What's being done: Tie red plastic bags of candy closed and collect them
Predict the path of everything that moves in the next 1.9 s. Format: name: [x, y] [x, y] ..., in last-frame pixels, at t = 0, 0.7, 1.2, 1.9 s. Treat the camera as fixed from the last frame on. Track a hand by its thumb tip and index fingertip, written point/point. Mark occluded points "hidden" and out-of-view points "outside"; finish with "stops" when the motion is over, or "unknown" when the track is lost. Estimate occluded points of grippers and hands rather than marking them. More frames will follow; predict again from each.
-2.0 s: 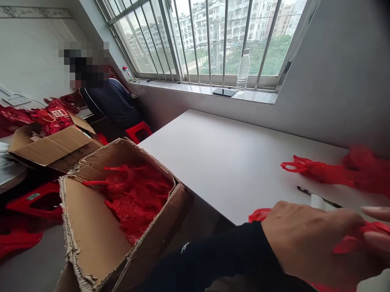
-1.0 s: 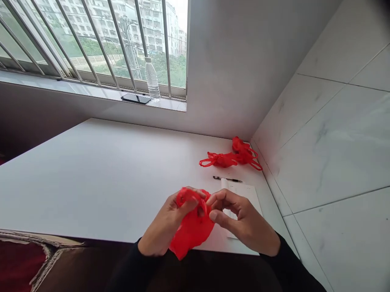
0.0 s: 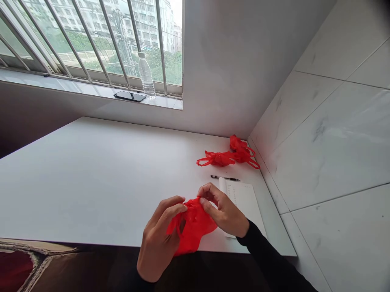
red plastic candy bag: [194, 226] [195, 223] [194, 219] [189, 212]
left hand: [173, 218]/[188, 209] [173, 221]/[188, 209] [147, 225]/[148, 223] [188, 218]/[192, 199]
right hand: [202, 200]/[200, 200] [207, 196]/[204, 196] [224, 191]/[223, 193] [204, 215]/[198, 197]

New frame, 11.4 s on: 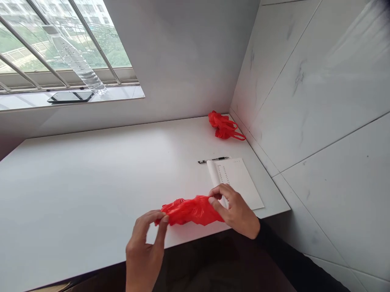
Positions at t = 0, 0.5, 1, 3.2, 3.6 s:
red plastic candy bag: [192, 211] [179, 214] [175, 221] [168, 241] [169, 240]
left hand: [165, 219]/[164, 217] [147, 221]/[144, 220] unknown
right hand: [211, 200]/[210, 202] [214, 202]/[211, 202] [229, 216]/[218, 221] [194, 222]/[190, 223] [194, 222]/[188, 224]

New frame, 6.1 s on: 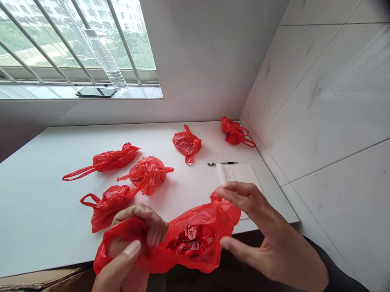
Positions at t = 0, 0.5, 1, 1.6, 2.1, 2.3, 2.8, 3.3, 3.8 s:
red plastic candy bag: [189, 239] [190, 234] [203, 224] [199, 228] [197, 220] [197, 230] [201, 226] [197, 215] [195, 213]
left hand: [135, 228]/[143, 220] [150, 216]/[172, 216] [199, 230]/[203, 234] [215, 234]/[216, 238] [203, 223]/[198, 225] [202, 231]/[194, 229] [188, 220]/[196, 208] [160, 230]/[161, 212] [195, 217]/[193, 198]
right hand: [228, 227]/[219, 191] [222, 198]/[219, 198] [189, 216]/[192, 213] [182, 256]/[176, 218] [207, 221]/[203, 217] [202, 209]/[191, 202] [203, 205]/[200, 205] [224, 187]/[224, 190] [199, 222]/[193, 201]

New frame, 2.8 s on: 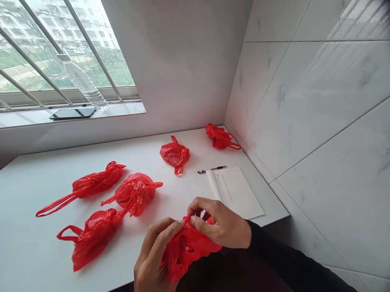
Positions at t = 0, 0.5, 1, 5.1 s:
red plastic candy bag: [192, 245] [189, 233] [190, 229] hidden
left hand: [179, 240]/[185, 226] [151, 257]/[151, 235] [190, 233]/[186, 214] unknown
right hand: [192, 221]/[190, 222] [214, 198]/[214, 200] [194, 238]/[186, 216] unknown

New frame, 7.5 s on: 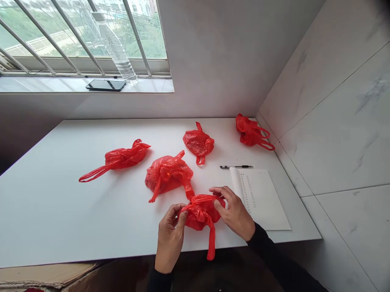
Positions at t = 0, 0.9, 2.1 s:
red plastic candy bag: [201, 213] [209, 217] [206, 221]
left hand: [186, 210]/[188, 207] [198, 213]/[200, 212] [188, 213]/[187, 205]
right hand: [217, 200]/[210, 192] [216, 202]/[214, 205] [217, 198]/[214, 204]

